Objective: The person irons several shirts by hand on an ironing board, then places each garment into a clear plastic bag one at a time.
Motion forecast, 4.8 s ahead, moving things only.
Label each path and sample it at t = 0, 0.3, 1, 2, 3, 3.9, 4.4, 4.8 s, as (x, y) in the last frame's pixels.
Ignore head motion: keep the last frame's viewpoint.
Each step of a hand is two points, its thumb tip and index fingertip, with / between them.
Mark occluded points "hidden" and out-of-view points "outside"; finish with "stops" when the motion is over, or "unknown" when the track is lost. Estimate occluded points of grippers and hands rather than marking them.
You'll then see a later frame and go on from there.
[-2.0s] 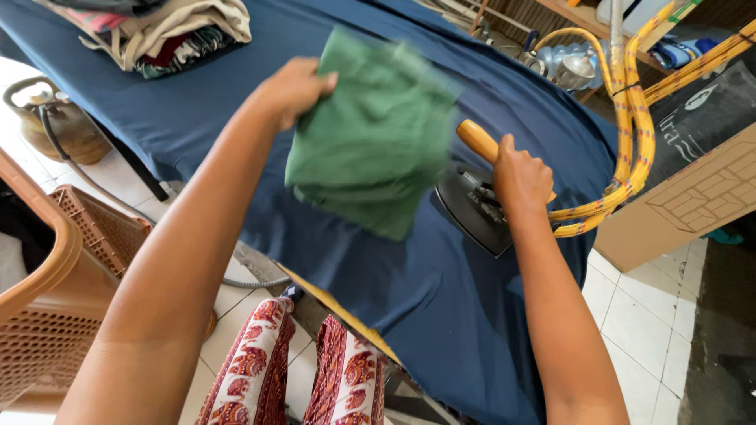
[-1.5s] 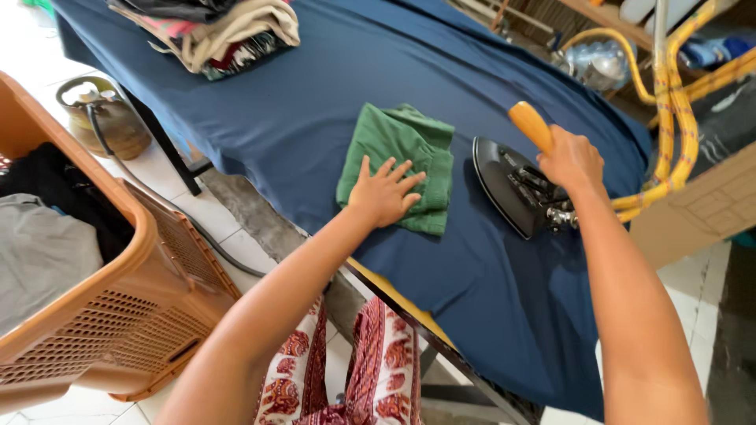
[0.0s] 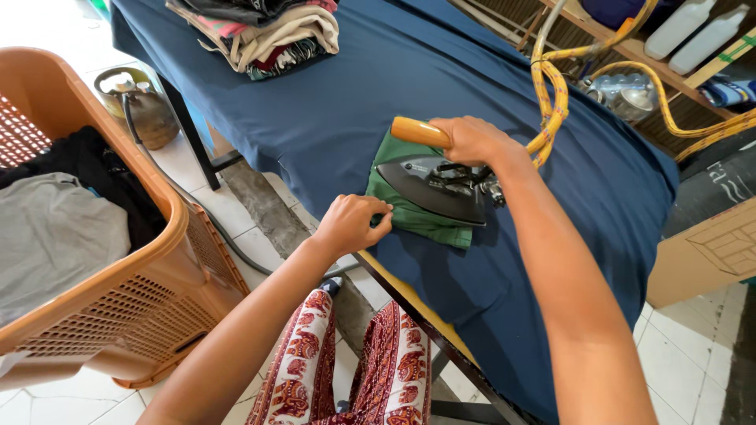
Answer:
folded green shorts: (419, 201) (419, 201) (419, 201) (391, 198) (346, 156) outside outside outside
black iron with wooden handle: (437, 179) (441, 181) (549, 228) (518, 222) stops
left hand: (389, 217)/(389, 210) (389, 217)/(387, 211) (352, 187)/(347, 184) (362, 196)/(344, 182) (331, 206)/(324, 199) (241, 29)/(222, 10) (168, 110)/(131, 71) outside
right hand: (448, 153)/(429, 136) (469, 146)/(463, 129) (578, 204)/(590, 189) (425, 223)/(458, 191) (391, 201)/(420, 197) (232, 82)/(255, 66) (238, 177)/(242, 144) (57, 244)/(19, 196)

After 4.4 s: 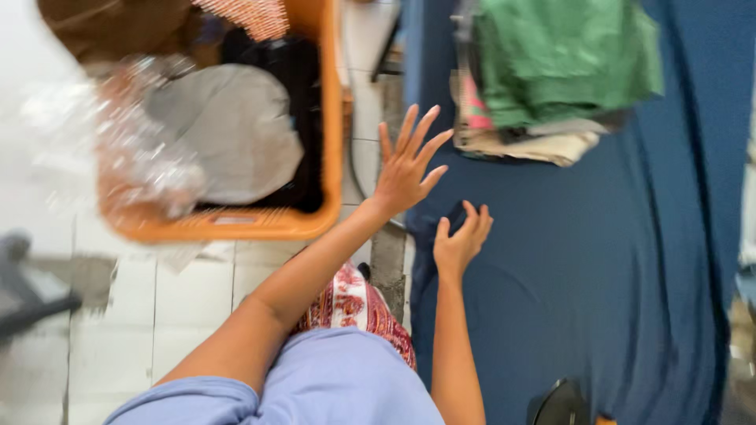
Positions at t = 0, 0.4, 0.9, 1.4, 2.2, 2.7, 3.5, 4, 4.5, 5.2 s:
clear plastic bag: (124, 142) (124, 142) (262, 162) (564, 239) (575, 289) (579, 310) (559, 318) (526, 359) (540, 323) (483, 298)
left hand: (443, 171)/(446, 133) (153, 177)/(68, 169) (346, 198)/(339, 158) (395, 238)/(417, 188) (682, 297)/(705, 253) (597, 261)/(609, 282) (517, 355)/(604, 278) (620, 337)/(628, 345) (631, 244)/(633, 280) (528, 347)/(568, 313)
right hand: (442, 221)/(468, 204) (316, 204)/(319, 169) (321, 215)/(341, 183) (684, 351)/(725, 343) (610, 391)/(614, 385) outside outside/(676, 420) outside outside (564, 395)/(589, 379)

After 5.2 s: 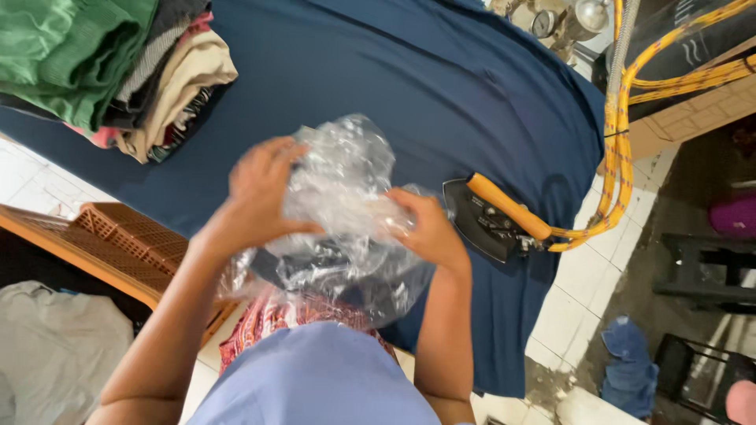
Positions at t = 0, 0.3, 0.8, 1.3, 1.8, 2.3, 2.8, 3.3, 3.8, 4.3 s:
clear plastic bag: (337, 224) (375, 249) (336, 234) (333, 193) (280, 177) (312, 180) (310, 181) (330, 195) (324, 143) (280, 119)
left hand: (326, 244)/(318, 189) (327, 191)/(339, 200) (300, 168)/(275, 138) (277, 211)/(297, 200) (299, 198)/(309, 188) (287, 176)/(292, 139) (296, 170)/(295, 134) (329, 233)/(315, 188) (330, 216)/(314, 170) (294, 166)/(275, 125)
right hand: (386, 233)/(385, 203) (413, 198)/(462, 135) (370, 222)/(375, 192) (393, 190)/(393, 161) (360, 201)/(356, 181) (317, 210)/(311, 196) (311, 236)/(307, 205) (352, 210)/(361, 172) (380, 226)/(385, 211) (352, 232)/(365, 198)

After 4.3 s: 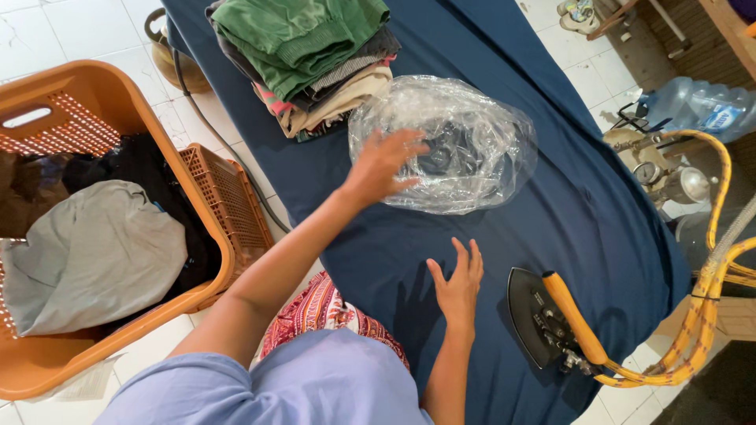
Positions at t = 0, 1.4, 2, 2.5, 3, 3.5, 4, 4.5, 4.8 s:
folded green shorts: (298, 33) (330, 21) (396, 172) (471, 264) (491, 272) (446, 268) (471, 246) (446, 205) (450, 236)
clear plastic bag: (443, 144) (443, 144) (443, 144) (443, 144) (480, 186) (469, 223) (467, 205) (451, 184) (463, 208)
left hand: (417, 185)/(427, 147) (312, 27)/(317, 31) (376, 197)/(358, 143) (430, 221)/(419, 200) (387, 209)/(423, 180) (425, 205)/(453, 175) (437, 221)/(454, 202) (372, 154)/(380, 128) (403, 184)/(420, 147)
right hand: (430, 264)/(456, 242) (362, 194)/(379, 164) (470, 205)/(436, 172) (476, 297)/(491, 280) (502, 317)/(509, 289) (458, 295)/(462, 279) (487, 260)/(482, 241) (453, 231)/(483, 221) (458, 256)/(468, 237)

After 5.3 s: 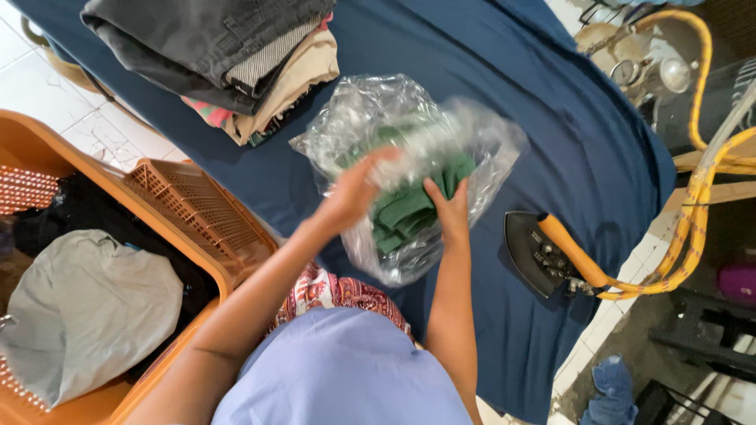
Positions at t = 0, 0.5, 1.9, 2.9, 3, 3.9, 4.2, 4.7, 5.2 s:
folded green shorts: (411, 191) (398, 164) (400, 176) stops
clear plastic bag: (408, 175) (400, 149) (380, 162) (380, 162) (380, 162) (380, 162) (380, 162) (380, 162) (440, 148)
folded dark grey shorts: (207, 41) (207, 41) (183, 22) (218, 9) (225, 7) (371, 70) (509, 175) (490, 265) (436, 255)
left hand: (374, 188)/(395, 151) (325, 140)/(333, 107) (208, 55)/(196, 37) (223, 37)/(172, 18) (228, 46)/(176, 22) (383, 108)/(368, 55) (484, 263)/(482, 228) (379, 259)/(379, 248) (406, 124)/(417, 103)
right hand: (430, 185)/(458, 169) (376, 199)/(393, 168) (315, 171)/(313, 146) (306, 155)/(303, 133) (303, 154)/(302, 132) (446, 159)/(409, 125) (604, 248)/(574, 180) (553, 286)/(522, 233) (506, 256)/(475, 216)

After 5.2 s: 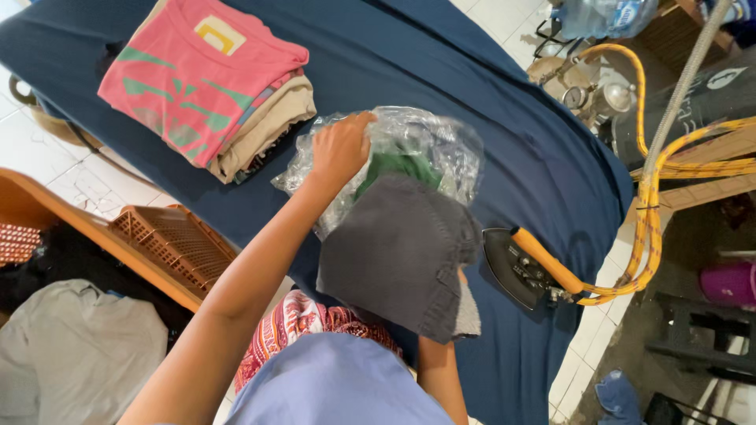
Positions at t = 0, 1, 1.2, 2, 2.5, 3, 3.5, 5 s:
clear plastic bag: (396, 153) (396, 175) (390, 171) (384, 170) (387, 176) (391, 184) stops
folded dark grey shorts: (399, 254) (406, 205) (405, 209) (403, 194) (395, 180) stops
pink shirt with green print: (201, 80) (201, 80) (201, 80) (201, 80) (201, 80) (201, 80) (224, 72) (280, 209)
left hand: (364, 135)/(372, 115) (334, 164)/(320, 169) (339, 164)/(331, 168) (396, 219)/(420, 184) (382, 182)/(399, 159) (394, 227)/(409, 206) (202, 139)/(198, 146) (246, 220)/(250, 193)
right hand: (466, 250)/(435, 215) (441, 193)/(433, 182) (435, 196)/(430, 190) (402, 249)/(410, 240) (389, 284)/(394, 283) (409, 270)/(407, 256) (292, 212)/(284, 186) (356, 222)/(336, 207)

